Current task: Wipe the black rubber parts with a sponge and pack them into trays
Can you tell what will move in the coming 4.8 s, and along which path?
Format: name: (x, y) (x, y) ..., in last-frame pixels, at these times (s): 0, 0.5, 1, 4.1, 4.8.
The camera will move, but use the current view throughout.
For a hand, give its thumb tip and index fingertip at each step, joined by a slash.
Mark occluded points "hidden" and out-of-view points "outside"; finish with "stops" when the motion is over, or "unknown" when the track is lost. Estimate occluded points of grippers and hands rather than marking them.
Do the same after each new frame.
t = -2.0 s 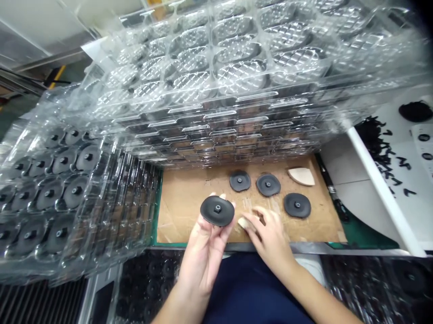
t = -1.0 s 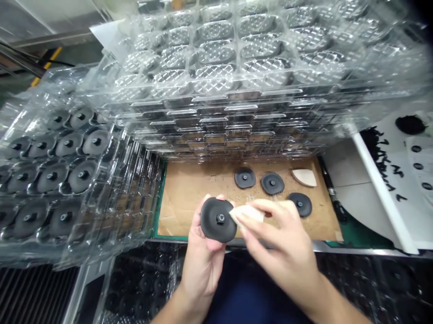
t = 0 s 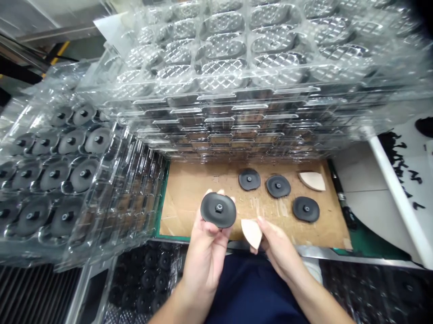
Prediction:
beige wedge sponge: (252, 233) (250, 219) (251, 227) (255, 220) (255, 220)
black oval rubber part: (219, 210) (227, 216) (222, 213) hidden hidden
black oval rubber part: hidden hidden hidden (332, 253) (216, 240)
left hand: (213, 217)/(205, 189) (222, 225)/(218, 195) (205, 212)/(220, 192) (255, 265)/(258, 241) (198, 222)/(221, 219)
right hand: (257, 215)/(242, 221) (260, 223)/(252, 205) (255, 227)/(248, 217) (347, 272)/(321, 204) (219, 259)/(208, 218)

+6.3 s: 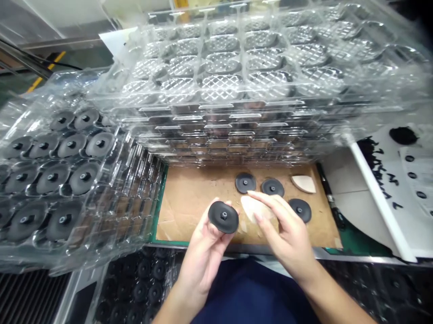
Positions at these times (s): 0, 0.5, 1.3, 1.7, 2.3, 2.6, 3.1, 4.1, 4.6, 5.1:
beige wedge sponge: (256, 210) (234, 266) (238, 246) (246, 234) (230, 255) (247, 265) (245, 241) (239, 259) (232, 227) (227, 201)
black oval rubber part: (223, 217) (228, 238) (219, 236) (212, 219) (219, 235) (215, 233) (216, 223) (222, 238) stops
left hand: (219, 224)/(218, 203) (241, 249)/(228, 211) (226, 248)/(211, 211) (201, 222)/(203, 202) (225, 242)/(222, 209) (214, 247)/(216, 208) (213, 228)/(211, 200) (230, 244)/(224, 211) unknown
right hand: (252, 219)/(243, 201) (237, 257)/(215, 248) (245, 259)/(228, 243) (243, 230)/(238, 225) (226, 250)/(207, 248) (246, 250)/(231, 248) (245, 232)/(234, 235) (239, 253)/(221, 249) (226, 241)/(209, 247) (233, 208)/(217, 203)

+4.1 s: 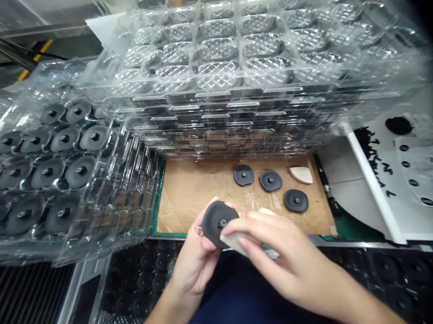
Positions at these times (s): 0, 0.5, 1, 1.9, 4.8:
beige wedge sponge: (237, 242) (230, 212) (224, 187) (236, 206) hidden
black oval rubber part: (221, 224) (220, 224) (219, 224) (209, 201) (226, 252)
right hand: (237, 237)/(219, 233) (224, 224)/(207, 232) (231, 194)/(215, 190) (234, 212)/(229, 204) (228, 230)/(202, 234)

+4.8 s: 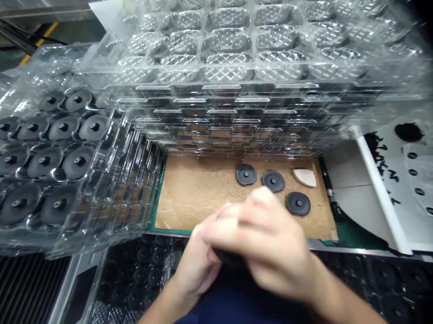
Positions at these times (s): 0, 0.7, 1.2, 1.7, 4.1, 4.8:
beige wedge sponge: hidden (219, 238) (241, 222) (229, 212) (238, 197) (215, 246)
black oval rubber part: (229, 256) (219, 219) (226, 230) (230, 241) (207, 221) (208, 224)
left hand: (224, 245)/(232, 212) (222, 226)/(216, 197) (227, 233)/(227, 204) (217, 240)/(234, 213) (202, 232)/(200, 199) (216, 225)/(209, 199)
right hand: (234, 235)/(206, 236) (225, 235)/(208, 229) (246, 227)/(229, 225) (245, 213)/(225, 214) (234, 198)/(225, 199) (210, 240)/(193, 247)

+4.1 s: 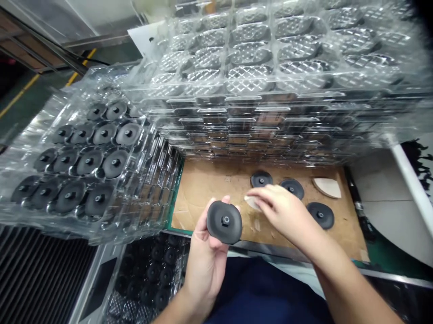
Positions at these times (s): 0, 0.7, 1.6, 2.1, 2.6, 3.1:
beige wedge sponge: (254, 202) (232, 248) (244, 223) (247, 217) stops
black oval rubber part: (225, 222) (225, 226) (264, 304) outside hidden hidden
left hand: (221, 232)/(217, 201) (233, 228)/(225, 201) (262, 285)/(270, 262) outside unknown
right hand: (250, 202)/(240, 203) (229, 241)/(213, 246) (268, 273)/(243, 276) (266, 230)/(262, 223) outside/(315, 322) unknown

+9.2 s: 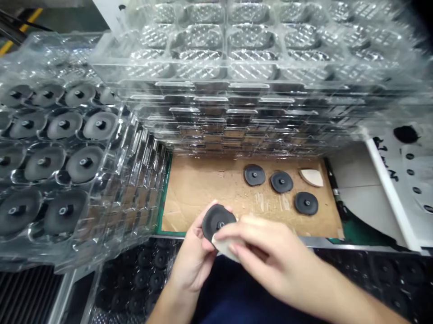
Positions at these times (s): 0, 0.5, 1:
beige wedge sponge: (227, 247) (279, 220) (287, 210)
black oval rubber part: (219, 225) (258, 236) (280, 245)
left hand: (217, 235)/(218, 201) (259, 256)/(249, 204) (281, 259)/(276, 213)
right hand: (220, 241)/(204, 243) (293, 233)/(269, 222) (295, 215)/(273, 215)

